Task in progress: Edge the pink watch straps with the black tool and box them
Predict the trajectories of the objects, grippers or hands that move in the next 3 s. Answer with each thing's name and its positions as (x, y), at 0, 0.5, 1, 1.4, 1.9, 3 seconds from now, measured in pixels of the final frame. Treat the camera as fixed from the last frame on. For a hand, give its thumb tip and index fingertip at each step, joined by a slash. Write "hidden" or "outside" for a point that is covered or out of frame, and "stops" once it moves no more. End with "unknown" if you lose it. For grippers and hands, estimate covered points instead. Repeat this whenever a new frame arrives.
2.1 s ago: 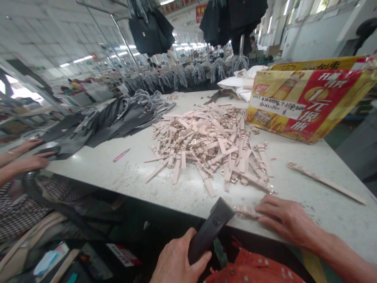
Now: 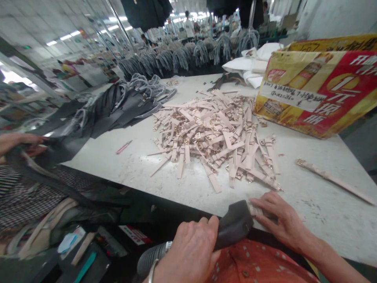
black handheld edging tool with hose: (230, 226) (221, 223) (227, 215) (223, 213) (239, 214) (224, 206)
left hand: (215, 247)/(215, 229) (204, 241)/(207, 229) (210, 228)/(212, 220) (207, 226)/(206, 222) (224, 228)/(222, 226) (216, 225)/(211, 221)
right hand: (258, 216)/(250, 205) (258, 216)/(251, 209) (256, 214)/(251, 207) (256, 215)/(253, 210) (263, 217)/(253, 196) (263, 217)/(255, 194)

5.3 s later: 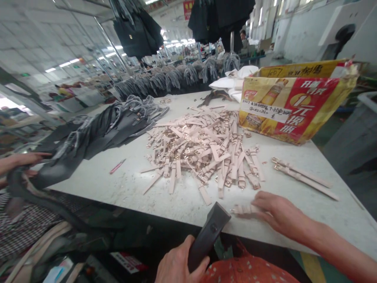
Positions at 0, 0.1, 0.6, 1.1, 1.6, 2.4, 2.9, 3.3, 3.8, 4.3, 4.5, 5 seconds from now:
black handheld edging tool with hose: hidden (211, 236) (220, 229) (225, 220) (222, 222) (223, 223) (211, 224) (210, 227) (219, 225) (215, 213) (230, 223) (239, 220)
pink strap with gold buckle: (260, 211) (263, 214) (262, 217) (265, 216) (264, 214) (265, 215) (258, 212) (257, 219) (262, 219) (258, 218) (260, 219) (266, 217)
right hand: (258, 209)/(255, 213) (262, 218)/(257, 217) (254, 218)/(248, 215) (256, 218)/(250, 218) (254, 215)/(247, 211) (255, 211)/(254, 212) (246, 215)/(239, 211) (245, 220)/(236, 214) (256, 220)/(252, 216) (255, 220)/(250, 218) (255, 221)/(249, 217) (261, 224)/(252, 199)

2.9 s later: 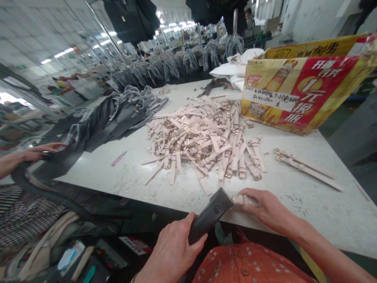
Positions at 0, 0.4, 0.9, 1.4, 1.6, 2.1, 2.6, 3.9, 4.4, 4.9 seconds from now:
black handheld edging tool with hose: (210, 215) (209, 217) (218, 215) (215, 204) (229, 214) (238, 211) (232, 210) hidden hidden (218, 220)
pink strap with gold buckle: (257, 203) (256, 210) (262, 209) (259, 208) (261, 209) (267, 207) (264, 209) (302, 153) stops
pink strap with gold buckle: hidden hidden hidden hidden hidden hidden hidden hidden (260, 147) (261, 200)
left hand: (201, 235)/(197, 235) (198, 239)/(194, 240) (207, 233)/(204, 224) (207, 223)/(203, 221) (215, 228)/(212, 227) (222, 222)/(219, 221) (220, 221)/(215, 221) unknown
right hand: (245, 206)/(238, 202) (244, 211)/(235, 205) (256, 211)/(252, 206) (254, 210)/(250, 209) (254, 212)/(249, 208) (260, 214)/(251, 191) (263, 215)/(252, 192) (296, 153)/(292, 149) (260, 149)/(258, 144) (253, 197)/(247, 192)

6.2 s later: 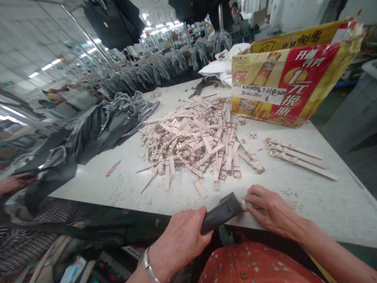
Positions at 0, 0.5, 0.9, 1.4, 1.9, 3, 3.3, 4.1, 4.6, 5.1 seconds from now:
black handheld edging tool with hose: (221, 214) (216, 212) (210, 214) (211, 219) (217, 216) (219, 217) (232, 222) (231, 219) (237, 207) (233, 209)
pink strap with gold buckle: (263, 210) (264, 204) (259, 205) (258, 201) (254, 196) (256, 202) (259, 202) stops
left hand: (207, 228)/(205, 225) (204, 229)/(201, 227) (198, 232)/(194, 232) (200, 239)/(198, 237) (205, 234)/(202, 228) (206, 235)/(205, 227) (219, 243)/(214, 235) (219, 235)/(214, 230) (226, 221)/(221, 217) (222, 223)/(217, 219)
right hand: (251, 207)/(245, 208) (252, 207)/(245, 204) (253, 206)/(242, 207) (246, 203)/(237, 211) (253, 205)/(240, 203) (263, 207)/(255, 203) (261, 205)/(255, 202) (264, 206)/(254, 202) (263, 203)/(252, 199) (264, 203)/(253, 200)

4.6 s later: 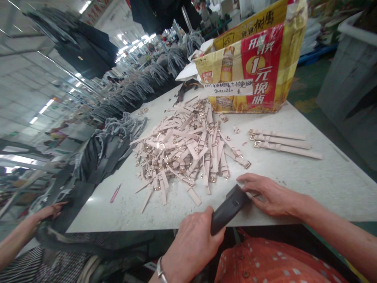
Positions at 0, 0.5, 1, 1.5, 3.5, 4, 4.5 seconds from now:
black handheld edging tool with hose: (228, 209) (224, 212) (215, 209) (227, 205) hidden hidden (210, 234)
pink strap with gold buckle: (250, 196) (249, 196) (245, 199) (247, 197) (268, 138) (270, 140) (273, 142)
left hand: (217, 226)/(214, 223) (213, 230)/(209, 226) (207, 229)/(202, 226) (216, 223)/(212, 221) unknown
right hand: (254, 199)/(242, 198) (255, 199)/(243, 198) (257, 200)/(243, 198) (256, 200)/(241, 198) (265, 136)/(262, 131) (236, 147)/(229, 151) (235, 201)/(230, 201)

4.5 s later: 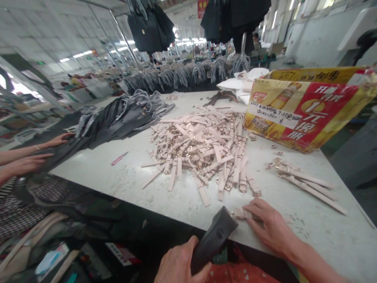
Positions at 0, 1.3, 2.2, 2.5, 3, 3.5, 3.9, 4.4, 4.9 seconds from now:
black handheld edging tool with hose: (213, 239) (221, 235) (209, 239) (220, 234) (221, 230) (223, 230) (220, 227) (222, 221) (222, 219)
pink strap with gold buckle: (259, 216) (266, 226) (257, 225) (261, 220) (263, 221) (266, 221) stops
left hand: (205, 264)/(200, 260) (212, 255)/(208, 252) (201, 265)/(195, 264) (210, 257)/(205, 250) (209, 251)/(205, 244) (210, 250)/(206, 247) (209, 242)/(204, 241) (210, 236)/(204, 233) (210, 235)/(205, 231)
right hand: (249, 216)/(243, 215) (260, 227)/(250, 220) (244, 227)/(231, 214) (248, 223)/(240, 212) (250, 222)/(243, 217) (248, 221)/(249, 227) (246, 213)/(247, 218) (246, 210)/(247, 216) (254, 215)/(250, 215)

